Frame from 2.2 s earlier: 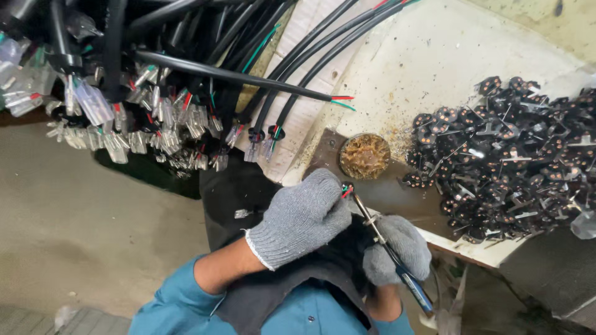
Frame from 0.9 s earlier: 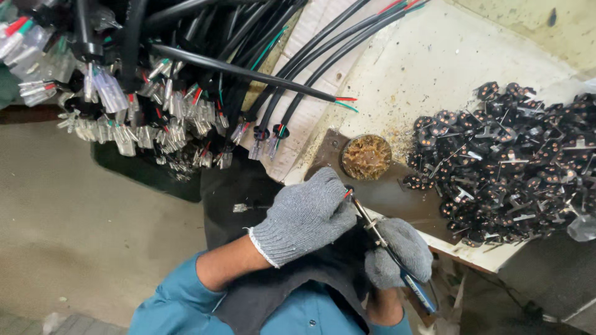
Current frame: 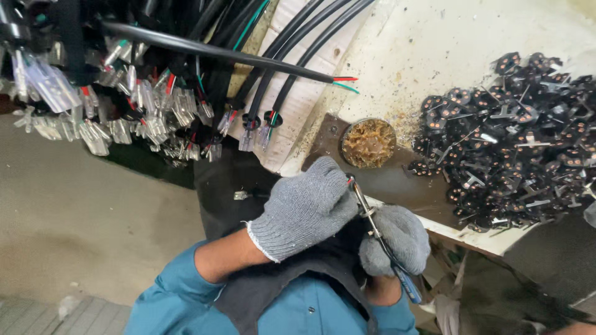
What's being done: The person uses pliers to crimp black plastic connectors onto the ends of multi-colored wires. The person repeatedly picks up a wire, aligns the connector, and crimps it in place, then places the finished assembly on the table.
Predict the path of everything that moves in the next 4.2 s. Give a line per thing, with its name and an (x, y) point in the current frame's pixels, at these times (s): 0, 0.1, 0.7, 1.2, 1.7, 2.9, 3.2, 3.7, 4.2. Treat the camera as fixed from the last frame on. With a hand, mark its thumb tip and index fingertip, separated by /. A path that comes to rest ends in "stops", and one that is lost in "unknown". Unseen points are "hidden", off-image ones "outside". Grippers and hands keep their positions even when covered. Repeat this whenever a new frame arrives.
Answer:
blue-handled soldering iron: (386, 246) (381, 245) (393, 241) (414, 226) (428, 236) (422, 239) (414, 264) (421, 233) (411, 217)
black cable with colored wires: (348, 185) (347, 182) (345, 182) (344, 179) (345, 177) (333, 172) stops
round black connector: (351, 180) (349, 179) (349, 178) (347, 176) (349, 174) (336, 171) stops
left hand: (355, 199)/(339, 194) (356, 198)/(340, 192) (354, 198)/(339, 191) (347, 192)/(336, 184) (346, 188)/(338, 180) (338, 186)/(327, 181) (340, 186)/(328, 181) (339, 180)/(327, 174) (335, 183)/(324, 181)
right hand: (372, 224)/(375, 214) (379, 223)/(379, 212) (383, 218)/(380, 207) (402, 219)/(393, 205) (410, 227)/(409, 211) (418, 216)/(427, 227) (413, 247)/(409, 246) (414, 204)/(427, 205) (402, 183)/(418, 183)

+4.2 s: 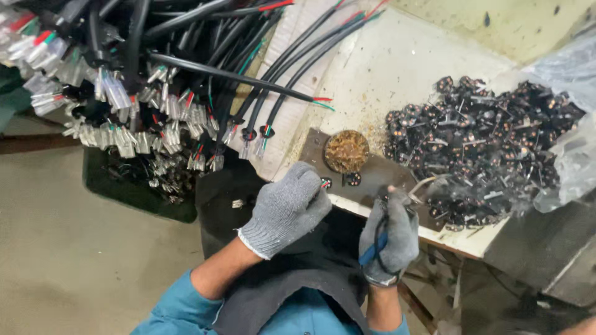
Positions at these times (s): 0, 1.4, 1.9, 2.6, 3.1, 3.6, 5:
blue-handled soldering iron: (393, 221) (386, 203) (405, 234) (388, 232) (387, 223) (386, 230) (365, 207)
black cable with colored wires: (237, 78) (237, 78) (351, 118) (334, 231) (339, 218) (333, 236) (314, 184)
round black connector: (353, 179) (353, 179) (353, 179) (353, 179) (353, 179) (353, 179) (341, 181)
left hand: (323, 195)/(314, 191) outside (292, 119)/(308, 104) (327, 243)/(333, 230) (337, 223)/(336, 216) (338, 263)/(335, 259) (324, 185)/(314, 188)
right hand: (382, 192)/(394, 190) (378, 192)/(383, 181) (384, 201)/(384, 192) (359, 226)/(386, 206) (352, 226)/(383, 206) (346, 228)/(379, 206) (347, 197)/(358, 186)

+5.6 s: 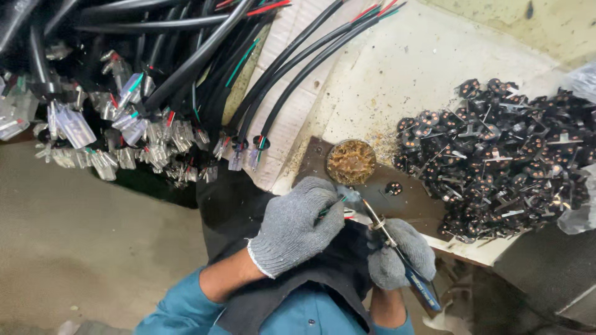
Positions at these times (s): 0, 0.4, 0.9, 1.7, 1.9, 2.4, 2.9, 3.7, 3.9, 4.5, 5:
blue-handled soldering iron: (397, 251) (385, 256) (387, 254) (394, 254) (397, 253) (385, 257) (383, 254) (457, 263) (412, 238) (400, 240) (364, 245)
left hand: (341, 212)/(334, 202) (345, 217)/(332, 205) (346, 216)/(333, 204) (348, 216)/(333, 207) (346, 212)/(332, 206) (348, 220)/(335, 205) (346, 217)/(331, 208) (347, 210)/(332, 207) (346, 210)/(332, 205) (347, 211)/(332, 208) (338, 240)/(343, 221)
right hand: (387, 246)/(384, 228) (376, 238)/(380, 225) (377, 235)/(379, 225) (379, 237)/(384, 224) (387, 238)/(389, 225) (375, 239)/(377, 225) (378, 230)/(374, 219) (408, 251)/(418, 238) (401, 230)/(428, 223) (396, 228)/(407, 212) (350, 232)/(353, 223)

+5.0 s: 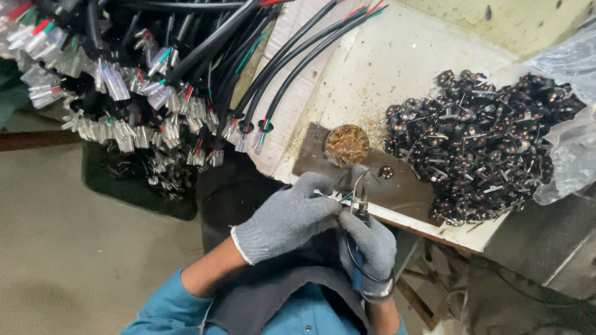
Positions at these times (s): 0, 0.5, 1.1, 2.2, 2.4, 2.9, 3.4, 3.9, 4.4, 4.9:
blue-handled soldering iron: (359, 233) (411, 214) (356, 213) (385, 221) (392, 243) (384, 245) (395, 239) (392, 238) stops
left hand: (335, 226)/(339, 207) (330, 193)/(327, 189) (326, 199)/(323, 196) (338, 197)/(324, 192) (340, 199)/(326, 194) (344, 201)/(326, 196) (347, 199)/(328, 194) (345, 199)/(329, 194) (346, 201)/(328, 195) (347, 204)/(327, 195)
right hand: (345, 223)/(348, 211) (381, 201)/(411, 194) (331, 204)/(350, 194) (371, 213)/(377, 195) (380, 236)/(381, 217) (369, 226)/(369, 218) (382, 227)/(380, 216) (372, 229)/(374, 214) stops

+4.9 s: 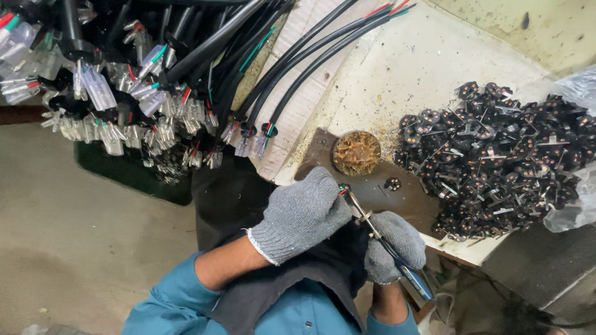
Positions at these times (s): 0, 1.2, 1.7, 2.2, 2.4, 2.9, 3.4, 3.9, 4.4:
blue-handled soldering iron: (389, 248) (392, 250) (410, 230) (365, 227) (368, 226) (398, 226) (383, 206) (385, 226) (387, 215)
black cable with colored wires: (340, 194) (340, 193) (341, 191) (311, 183) (313, 184) (320, 186) stops
round black connector: (344, 190) (344, 190) (345, 188) (320, 174) (322, 177) (327, 181) stops
round black connector: (393, 184) (393, 184) (393, 184) (354, 196) (353, 192) (348, 180) (350, 182) (352, 191) (352, 191)
round black connector: hidden hidden hidden hidden hidden (385, 189) (377, 181) (372, 199) (375, 188)
left hand: (349, 210)/(330, 199) (349, 208)/(330, 199) (345, 203)/(330, 197) (321, 189)/(305, 186) (322, 188)/(306, 183) (324, 192)/(310, 190) stops
right hand: (373, 231)/(373, 217) (377, 238)/(379, 223) (410, 226)/(436, 212) (361, 200)/(365, 197) (350, 194)/(365, 189) (391, 192)/(401, 190) (368, 183)/(386, 177) (367, 204)/(383, 197) (369, 196)/(384, 189)

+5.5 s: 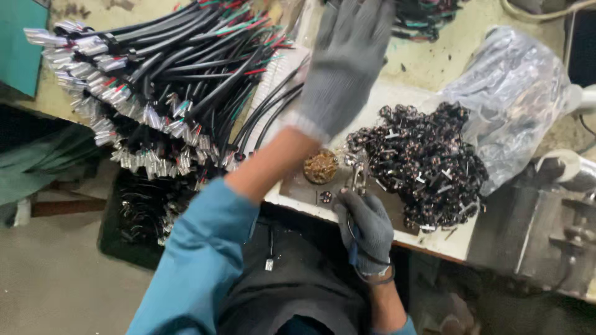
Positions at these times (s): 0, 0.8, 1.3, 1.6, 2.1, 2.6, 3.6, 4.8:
blue-handled soldering iron: (355, 219) (353, 253) (369, 249) (419, 226) (370, 240) (374, 236) (391, 218) (370, 259)
black cable with colored wires: hidden (298, 261) (295, 246) (316, 241) (317, 238) (318, 237) (310, 229) (316, 223)
left hand: (361, 81)/(371, 47) (275, 275)/(280, 261) (305, 253)/(311, 245) (322, 245)/(322, 242) (320, 243)/(317, 243) (324, 235)/(318, 230) (316, 227)/(314, 222) (329, 226)/(318, 216)
right hand: (341, 205)/(345, 195) (327, 249)/(345, 221) (342, 248)/(375, 222) (361, 233)/(400, 219) (336, 243)/(363, 215) (342, 239)/(372, 215) (354, 223)/(389, 203) (355, 252)/(364, 241)

